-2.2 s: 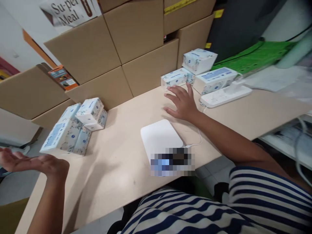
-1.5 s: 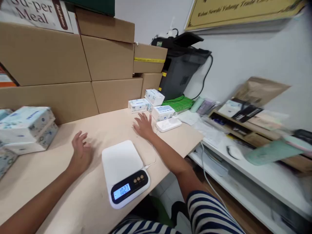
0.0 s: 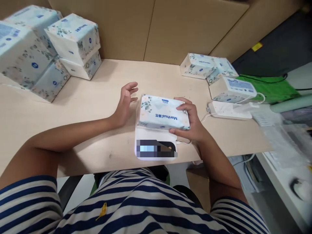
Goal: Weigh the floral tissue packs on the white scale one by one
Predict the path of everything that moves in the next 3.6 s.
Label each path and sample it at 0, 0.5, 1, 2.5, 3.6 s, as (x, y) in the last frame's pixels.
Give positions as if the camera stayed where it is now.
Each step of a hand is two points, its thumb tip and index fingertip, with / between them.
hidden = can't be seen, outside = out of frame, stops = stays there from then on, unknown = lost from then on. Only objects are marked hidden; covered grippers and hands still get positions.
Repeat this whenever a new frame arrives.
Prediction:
left hand: (125, 90)/(134, 85) (133, 100)/(144, 89) (134, 97)/(142, 87) (129, 96)/(145, 87) (130, 93)/(144, 88)
right hand: (168, 130)/(174, 110) (174, 113)/(186, 87) (196, 104)/(168, 97) (201, 103)/(180, 89) (200, 102)/(181, 88)

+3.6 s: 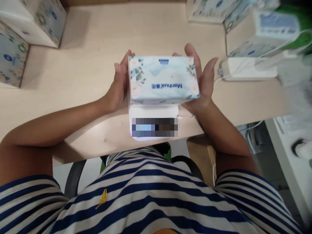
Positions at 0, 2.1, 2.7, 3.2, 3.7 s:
floral tissue pack: (163, 79) (21, 96) outside outside outside
floral tissue pack: (207, 10) (207, 10) (207, 10) (207, 10) outside
right hand: (210, 64)/(182, 47) (50, 113)/(43, 87) (7, 98)/(14, 70) (78, 38)/(82, 1) (197, 6)/outside

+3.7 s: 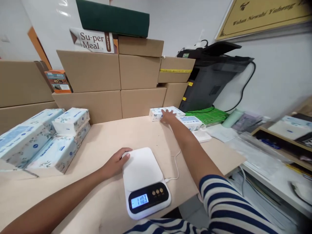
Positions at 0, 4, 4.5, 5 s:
floral tissue pack: (157, 114) (151, 153) stops
left hand: (131, 153)/(132, 153) (118, 144)/(127, 138) (119, 145)/(127, 139) unknown
right hand: (159, 116)/(161, 113) (173, 132)/(152, 132) (178, 135)/(168, 130) (167, 144)/(158, 132)

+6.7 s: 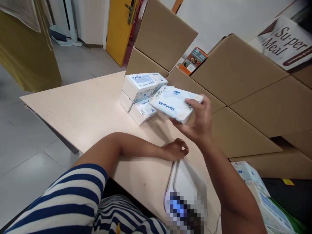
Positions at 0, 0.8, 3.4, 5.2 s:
floral tissue pack: (175, 104) (153, 102) (155, 93) (155, 93)
floral tissue pack: hidden hidden (267, 189) (207, 173)
left hand: (189, 151)/(188, 152) (189, 158)/(190, 158) (243, 155)/(235, 145) (209, 166)/(193, 143)
right hand: (169, 121)/(184, 100) (168, 109)/(161, 95) (288, 194)/(287, 196) (235, 176)/(227, 160)

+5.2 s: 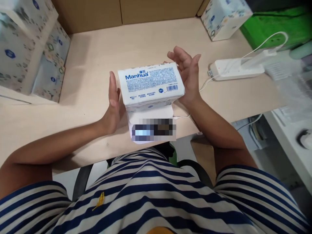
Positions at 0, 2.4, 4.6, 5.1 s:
floral tissue pack: (151, 86) (153, 91) (33, 124) (32, 123)
left hand: (118, 93)/(114, 69) (141, 122)/(119, 78) (29, 143)/outside (29, 141)/outside
right hand: (165, 64)/(163, 43) (175, 70)/(161, 77) unknown

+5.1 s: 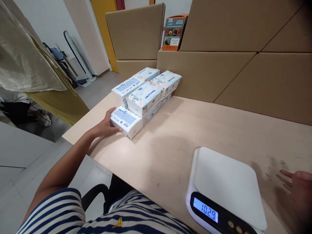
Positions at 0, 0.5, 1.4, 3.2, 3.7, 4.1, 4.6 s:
floral tissue pack: (127, 122) (133, 119) stops
left hand: (121, 130)/(115, 107) (119, 125)/(107, 102) (297, 114)/outside unknown

